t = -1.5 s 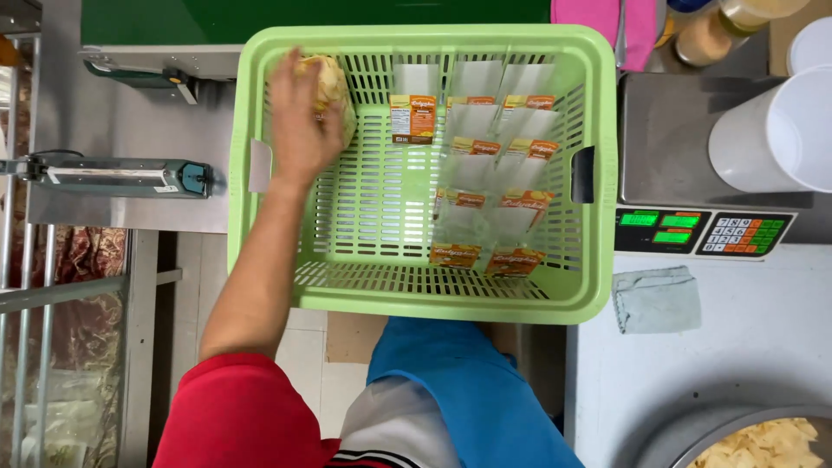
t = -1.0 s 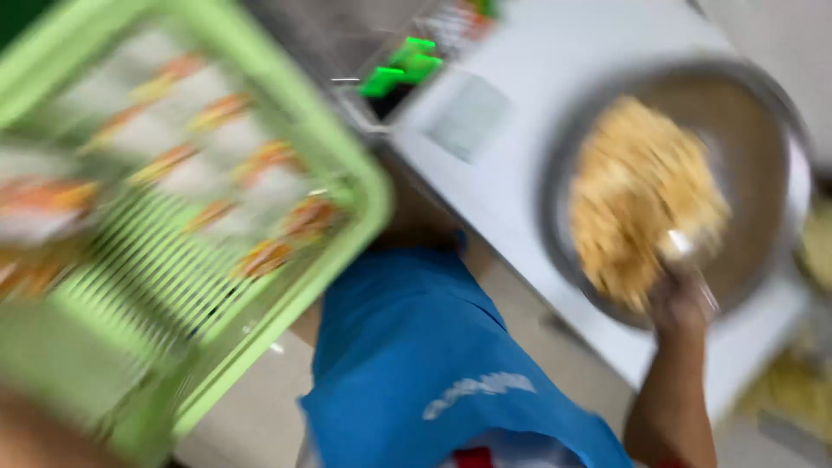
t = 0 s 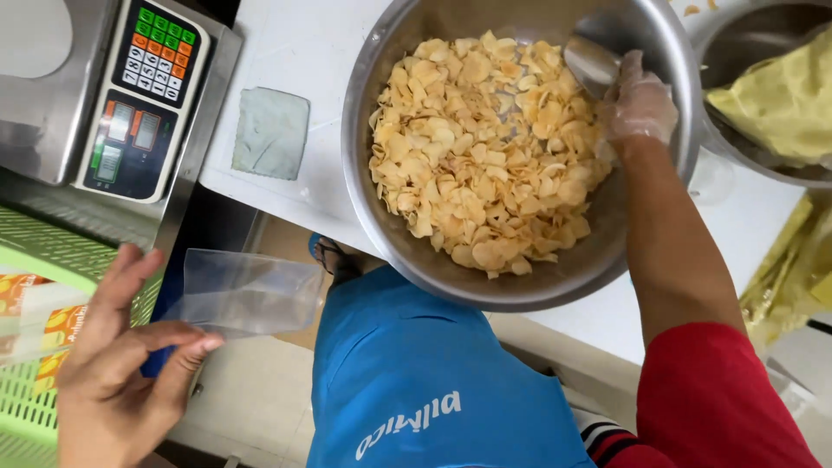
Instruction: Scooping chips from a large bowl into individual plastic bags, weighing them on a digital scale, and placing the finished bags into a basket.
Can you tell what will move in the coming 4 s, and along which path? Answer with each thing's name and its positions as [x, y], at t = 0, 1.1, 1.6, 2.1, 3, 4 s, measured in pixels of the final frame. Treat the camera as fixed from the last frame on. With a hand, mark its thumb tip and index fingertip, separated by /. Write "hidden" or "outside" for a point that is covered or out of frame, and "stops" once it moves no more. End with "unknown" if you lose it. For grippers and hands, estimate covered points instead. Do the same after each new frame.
metal scoop: [593, 65] [556, 168] [515, 196] [473, 225] hidden hidden
clear chip bag with orange label: [247, 294] [430, 212] [429, 260] [445, 226] [358, 191] [326, 172]
left hand: [207, 338]/[202, 336] [428, 244]/[415, 248] [445, 237]/[430, 240] [452, 263]/[449, 194] [375, 251]/[351, 179] [359, 238]/[317, 176]
right hand: [615, 85]/[630, 61] [643, 165]/[598, 116] [557, 198]/[552, 207] [498, 218]/[496, 208] [652, 194]/[658, 183] [531, 169]/[525, 160]

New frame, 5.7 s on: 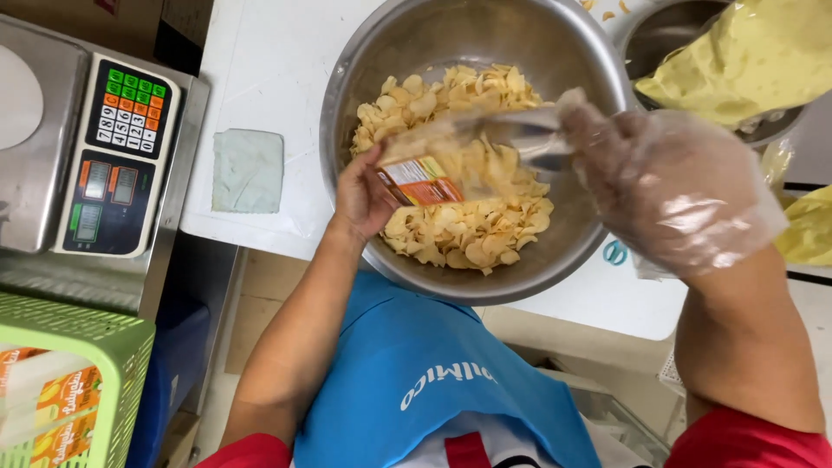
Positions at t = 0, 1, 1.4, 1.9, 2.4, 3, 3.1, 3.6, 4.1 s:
metal scoop: [526, 137] [530, 163] [450, 149] [535, 155] [504, 156] [557, 144] [597, 108] [346, 72] [331, 98]
clear chip bag with orange label: [435, 164] [381, 196] [356, 210] [378, 173] [441, 174] [432, 176] [427, 173] [367, 157] [346, 189]
left hand: [386, 151]/[406, 149] [346, 165]/[375, 155] [330, 167]/[368, 156] [332, 156]/[358, 148] [386, 154]/[401, 162] [384, 147]/[400, 150] [373, 144]/[393, 140] [326, 202]/[320, 157] [366, 226]/[315, 155]
right hand: [617, 137]/[600, 101] [553, 168]/[555, 162] [461, 153]/[452, 140] [593, 167]/[579, 131] [557, 161]/[549, 117] [641, 164]/[648, 117] [629, 161]/[650, 120] [383, 148]/[384, 115] [367, 145]/[372, 111]

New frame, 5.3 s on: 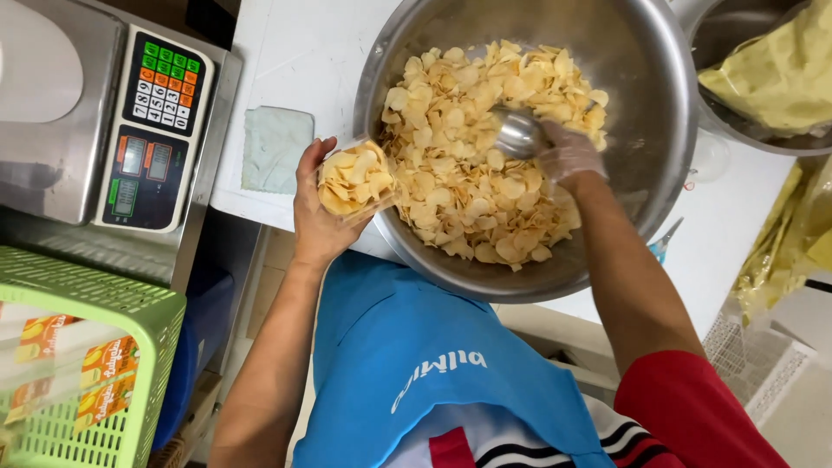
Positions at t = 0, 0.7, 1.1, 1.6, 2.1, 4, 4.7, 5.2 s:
metal scoop: [516, 131] [543, 153] [549, 160] [547, 167] [533, 186] [527, 156] [506, 151] [503, 219]
clear chip bag with orange label: [356, 179] [402, 167] [456, 157] [433, 162] [344, 133] outside outside [390, 138]
left hand: [384, 205]/[315, 140] [399, 197]/[366, 132] [437, 203]/[410, 118] [426, 206]/[390, 120] [365, 181]/[311, 106] outside outside [386, 132]/[414, 138]
right hand: [539, 152]/[535, 132] [590, 180]/[581, 143] [649, 170]/[620, 146] [617, 187]/[608, 140] [571, 217]/[567, 207] [540, 201]/[548, 173] [525, 193]/[537, 158] [543, 254]/[526, 209]

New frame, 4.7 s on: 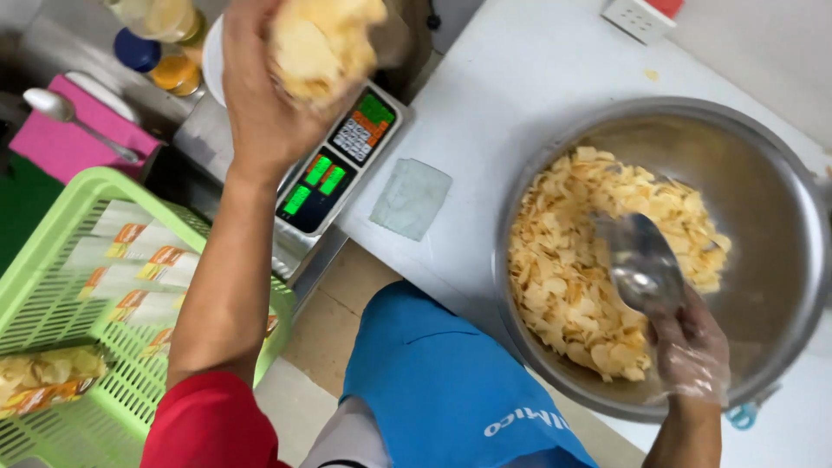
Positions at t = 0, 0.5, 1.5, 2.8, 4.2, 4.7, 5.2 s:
metal scoop: [642, 263] [656, 325] [664, 342] [671, 332] [604, 309] [626, 300] [626, 310]
clear chip bag with orange label: [325, 47] [597, 230] [585, 274] [551, 249] [238, 80] [215, 101] [239, 92]
left hand: [366, 70]/outside [587, 224]/[627, 238] [572, 267]/[607, 280] [557, 289]/[526, 224] [266, 95]/[195, 50] [214, 76]/[166, 55] [264, 91]/[209, 65]
right hand: [655, 305]/[671, 278] [689, 368]/[679, 322] [696, 387]/[689, 347] [691, 385]/[710, 349] [614, 353]/[641, 329] [633, 347]/[665, 321] [640, 346]/[657, 329]

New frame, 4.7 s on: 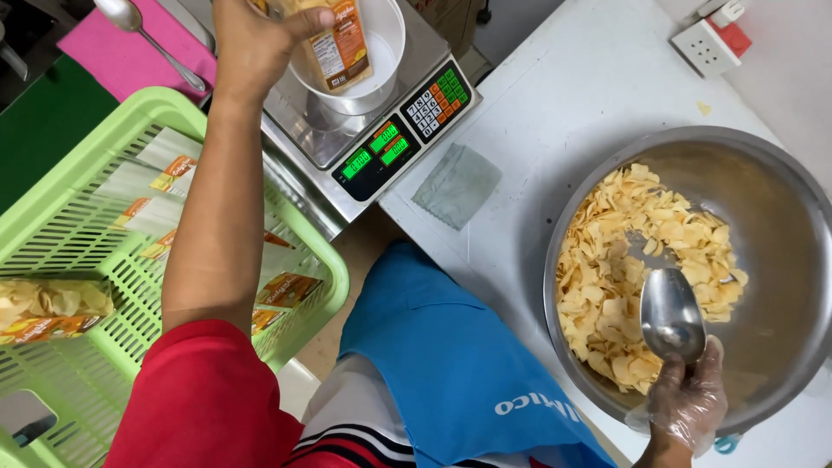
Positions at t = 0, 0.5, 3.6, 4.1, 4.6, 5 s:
metal scoop: [672, 315] [671, 324] [742, 330] [706, 351] [659, 357] [785, 359]
clear chip bag with orange label: [331, 39] [345, 37] hidden hidden [428, 421] [428, 421]
clear chip bag with orange label: hidden hidden [362, 295] [621, 346] [705, 324] [700, 326]
left hand: [340, 11]/outside [370, 41]/[324, 1] [323, 344]/[318, 342] [617, 391]/[605, 384] [685, 350]/[684, 348] [692, 353]/[692, 357]
right hand: [675, 360]/[709, 339] [683, 359]/[700, 346] [771, 368]/[791, 339] [746, 370]/[706, 338] [707, 388]/[682, 349] outside/[823, 348]

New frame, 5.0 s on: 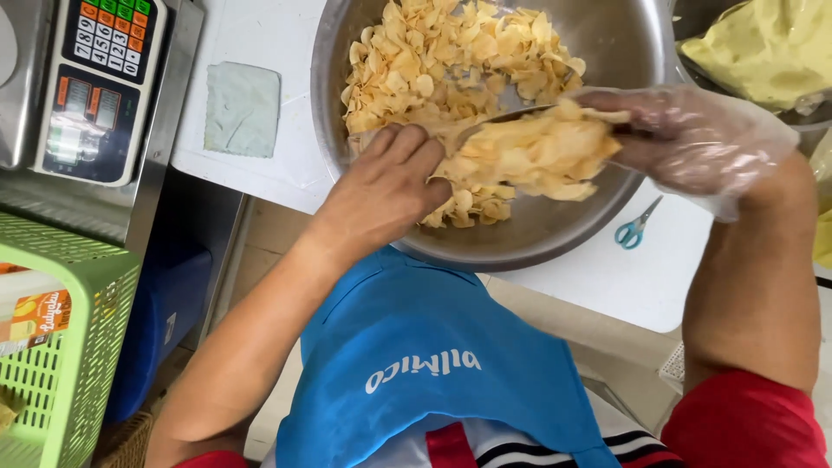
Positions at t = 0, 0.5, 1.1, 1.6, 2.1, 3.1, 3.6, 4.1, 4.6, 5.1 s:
metal scoop: [539, 146] [502, 110] [521, 150] [485, 184] [494, 148] [407, 125] [372, 146] [421, 134] [529, 118] [471, 200]
clear chip bag with orange label: [422, 153] [434, 151] [409, 146] [416, 144] [443, 159] [380, 155] [370, 177] [336, 180] [325, 166] [333, 157]
left hand: [434, 187]/[421, 194] [426, 176]/[420, 189] [412, 175]/[408, 191] [413, 169]/[410, 188] [437, 182]/[427, 197] [368, 162]/[365, 166] [376, 210]/[334, 135] [360, 206]/[298, 148] [356, 197]/[282, 141] [355, 191]/[285, 128]
right hand: [606, 151]/[576, 113] [608, 178]/[602, 81] [548, 153]/[548, 150] [527, 187]/[516, 180] [573, 164]/[543, 148] [521, 91]/[508, 90] [528, 180]/[443, 119] [488, 124]/[470, 80] [562, 150]/[565, 144] [493, 219]/[484, 208]

